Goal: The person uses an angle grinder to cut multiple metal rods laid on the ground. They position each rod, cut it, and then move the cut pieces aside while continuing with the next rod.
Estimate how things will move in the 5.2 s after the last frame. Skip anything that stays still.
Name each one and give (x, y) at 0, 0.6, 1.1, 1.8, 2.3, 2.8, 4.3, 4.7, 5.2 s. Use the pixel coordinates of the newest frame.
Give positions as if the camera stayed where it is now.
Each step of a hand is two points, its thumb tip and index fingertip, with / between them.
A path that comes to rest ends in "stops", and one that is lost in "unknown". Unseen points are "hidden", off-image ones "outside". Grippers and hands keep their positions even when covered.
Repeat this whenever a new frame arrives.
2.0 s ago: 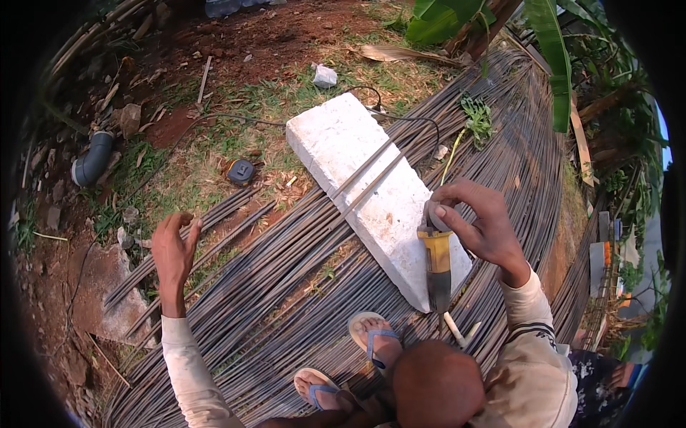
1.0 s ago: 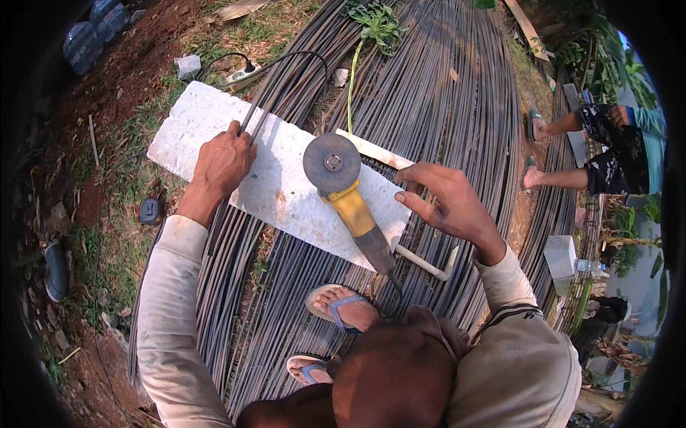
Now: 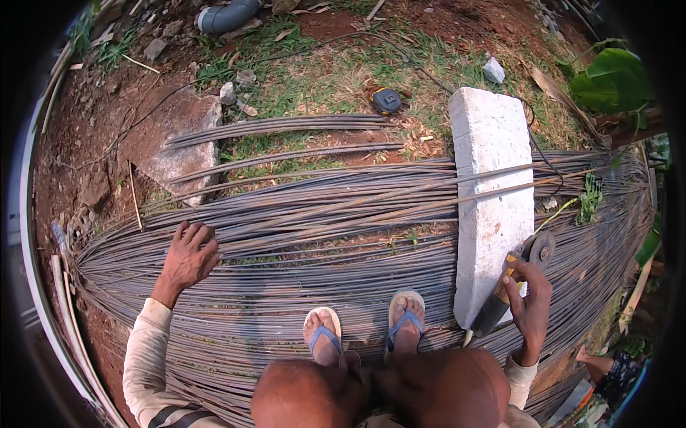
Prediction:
short steel rebar rod: (284, 156) (284, 156) (287, 160) (304, 185) (311, 212) (319, 231) (315, 193) (317, 197) (333, 201)
left hand: (218, 257)/(209, 248) (279, 159)/(274, 151) (278, 158)/(273, 157) (298, 193)/(289, 186) (305, 222)/(297, 211) (309, 242)/(302, 234) (311, 213)/(301, 209) (310, 213)/(300, 208) (309, 212)/(284, 219)
right hand: (506, 279)/(514, 264) (472, 282)/(478, 269) (455, 286)/(460, 272) (444, 277)/(450, 264) (420, 274)/(426, 260) (399, 245)/(405, 230) (382, 192)/(384, 182) (375, 194)/(378, 183) (419, 235)/(430, 211)

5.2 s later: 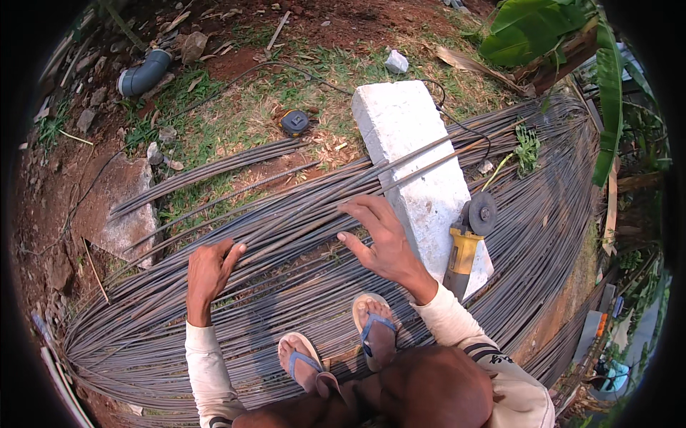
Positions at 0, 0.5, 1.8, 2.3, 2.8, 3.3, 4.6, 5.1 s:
yellow angle grinder: (464, 251) (458, 249) (449, 233) (454, 227) (454, 229) (508, 225) (498, 223) (497, 220)
short steel rebar rod: (268, 231) (175, 169) (397, 255) (413, 272) (411, 270) (273, 208) (238, 228) (239, 230)
left hand: (242, 246)/(223, 259) (159, 220)/(160, 237) (403, 303)/(394, 287) (417, 304)/(410, 277) (413, 297)/(403, 280) (285, 210)/(270, 206) (262, 233)/(250, 237) (260, 233)/(252, 237)
right hand: (346, 237)/(348, 212) (443, 262)/(455, 253) (466, 227)/(444, 203) (467, 230)/(441, 204) (467, 230)/(446, 208) (507, 227)/(497, 211) (499, 257)/(487, 233) (498, 248)/(485, 223)

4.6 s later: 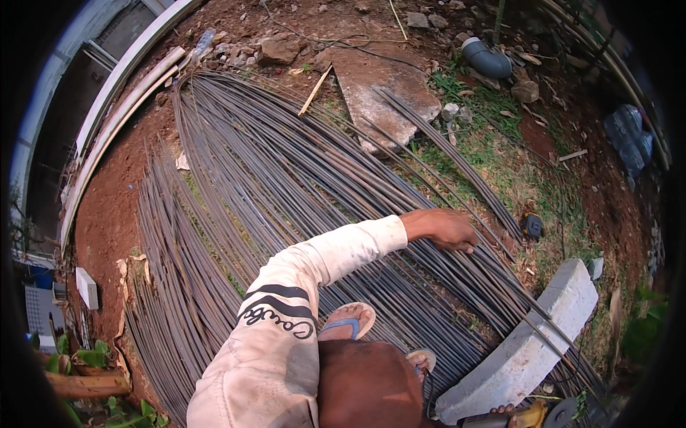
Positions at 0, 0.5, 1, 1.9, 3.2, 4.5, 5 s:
yellow angle grinder: (525, 417) (524, 416) (530, 412) (552, 353) stops
left hand: (471, 253)/(459, 244) (470, 251)/(459, 244) (472, 243)/(460, 235) (470, 231)/(462, 224) stops
right hand: outside/(514, 415) outside/(517, 410) (518, 414)/(518, 406) (536, 362)/(555, 351) stops

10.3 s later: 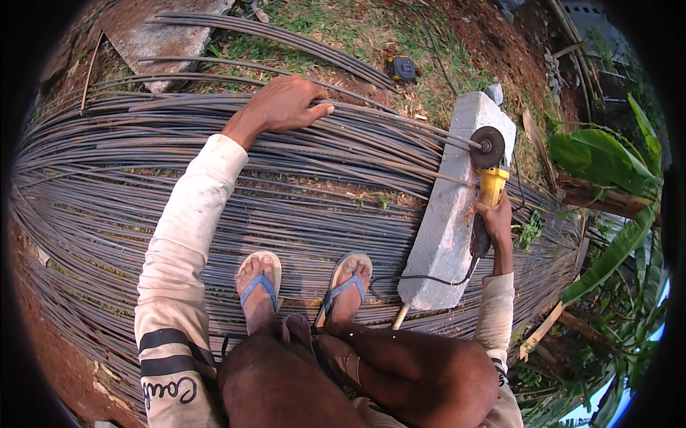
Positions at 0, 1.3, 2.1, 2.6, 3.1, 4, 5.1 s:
yellow angle grinder: (491, 187) (491, 193) (490, 187) (490, 189) (494, 203) (519, 247) (511, 250)
short steel rebar rod: (326, 103) (326, 102) (323, 105) (324, 106) (326, 93) (293, 114) (287, 135)
left hand: (331, 109)/(318, 98) (329, 108)/(315, 100) (326, 111)/(317, 104) (326, 113)/(316, 104) (330, 96)/(313, 94) (317, 143)/(300, 130) (310, 149)/(290, 142)
right hand: (477, 205)/(488, 190) (477, 209)/(488, 194) (478, 205)/(489, 192) (477, 207)/(489, 192) (478, 217)/(490, 204) (499, 234)/(510, 225) (483, 232)/(497, 220)

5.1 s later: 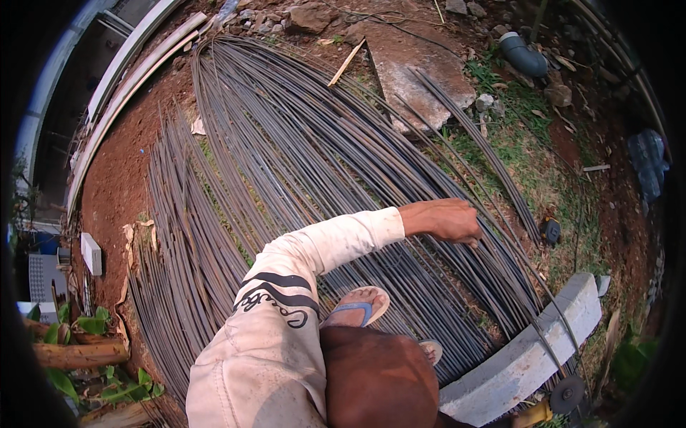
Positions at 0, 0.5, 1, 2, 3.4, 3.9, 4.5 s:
yellow angle grinder: (536, 413) (533, 412) (520, 388) (525, 370) (521, 374) stops
short steel rebar rod: (467, 229) (466, 231) (464, 241) (458, 245) (455, 231) (453, 237) (451, 243)
left hand: (475, 248)/(465, 235) (475, 246)/(462, 235) (465, 246)/(454, 237) (461, 246)/(450, 239) (464, 235)/(447, 231) (464, 250)/(435, 235) (456, 255)/(441, 237)
right hand: (528, 387)/(542, 386) (519, 402)/(536, 399) (502, 392)/(521, 387) (507, 375)/(526, 372) (501, 380)/(520, 373) stops

